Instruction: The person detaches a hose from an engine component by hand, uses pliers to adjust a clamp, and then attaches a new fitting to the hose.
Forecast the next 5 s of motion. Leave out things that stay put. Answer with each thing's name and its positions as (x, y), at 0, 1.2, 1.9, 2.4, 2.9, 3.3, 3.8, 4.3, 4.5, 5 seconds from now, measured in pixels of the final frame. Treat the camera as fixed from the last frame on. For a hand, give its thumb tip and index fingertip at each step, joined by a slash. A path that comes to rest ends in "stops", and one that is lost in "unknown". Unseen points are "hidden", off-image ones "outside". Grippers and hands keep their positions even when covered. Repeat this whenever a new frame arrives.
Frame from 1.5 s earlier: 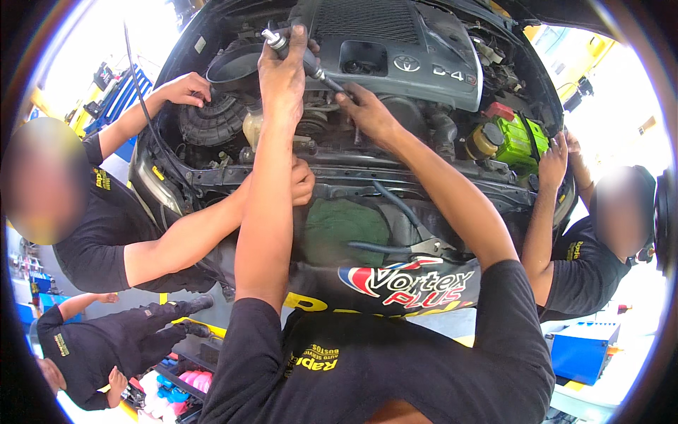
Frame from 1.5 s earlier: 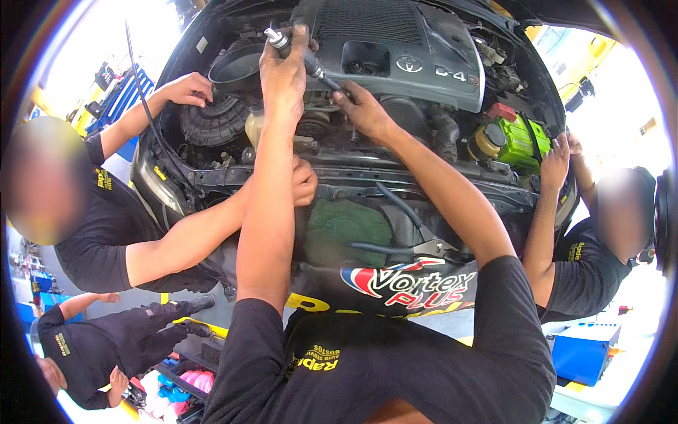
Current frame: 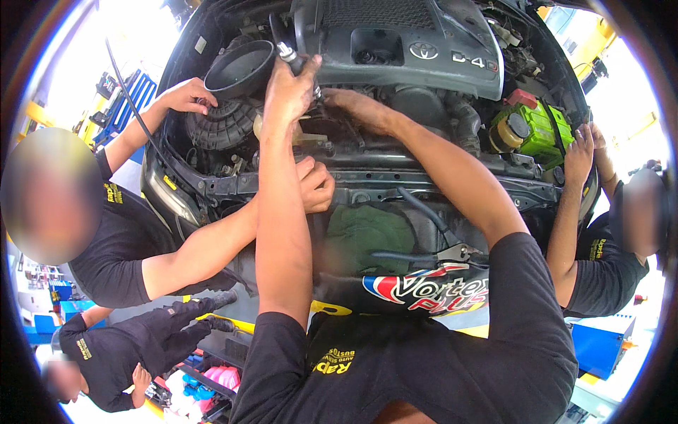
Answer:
black rubber primer bulb pump with metal ends: (300, 70) (225, 186) (432, 244) (425, 246) stops
short black rubber hose with fitting: (341, 112) (434, 314) (466, 98) (433, 115) (434, 111) (413, 113) (409, 106) (392, 102) (393, 107) (409, 112)
left hand: (318, 57)/(305, 58) (153, 86)/(184, 100) (423, 234)/(410, 220) (431, 170)/(406, 151) (428, 151)/(421, 139) (410, 140)/(403, 122) (415, 119)/(413, 120) (391, 96)/(401, 101) (382, 94)/(395, 102) (392, 102)/(410, 114)
right hand: (325, 98)/(311, 100) (378, 261)/(374, 277) (471, 57)/(443, 49) (432, 91)/(415, 85) (424, 98)/(433, 79) (412, 110)/(416, 88) (423, 97)/(419, 88) (426, 99)/(420, 89) (414, 131)/(417, 100) (412, 128)/(417, 105)

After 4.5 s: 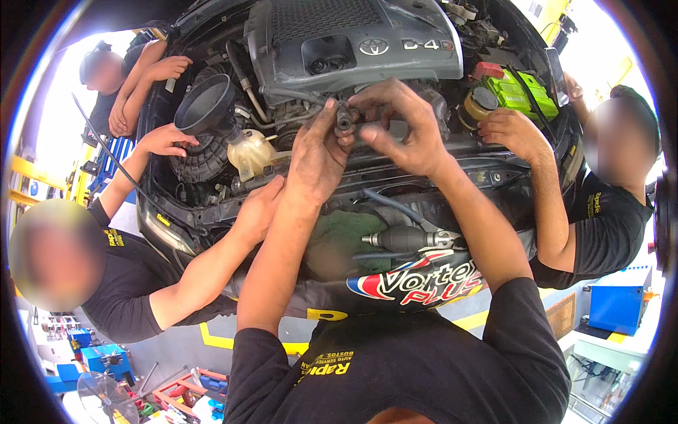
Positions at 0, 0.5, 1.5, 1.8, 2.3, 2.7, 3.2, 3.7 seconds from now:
short black rubber hose with fitting: (339, 111) (356, 113) (364, 111) (361, 108) (371, 104) (374, 109) (365, 110) (356, 109)
left hand: (327, 101)/(343, 106) (338, 107)/(361, 114) (380, 133)/(366, 107) (364, 130)/(347, 111) (346, 126)/(326, 107) (355, 127)/(328, 103) (352, 122)/(341, 104) (361, 126)/(354, 111)
right hand: (361, 130)/(358, 99) (360, 128)/(358, 105) (373, 129)/(372, 108) (362, 127)/(364, 98) (369, 118)/(379, 84) (379, 114)/(379, 95) (367, 120)/(371, 95) (366, 116)/(366, 90)

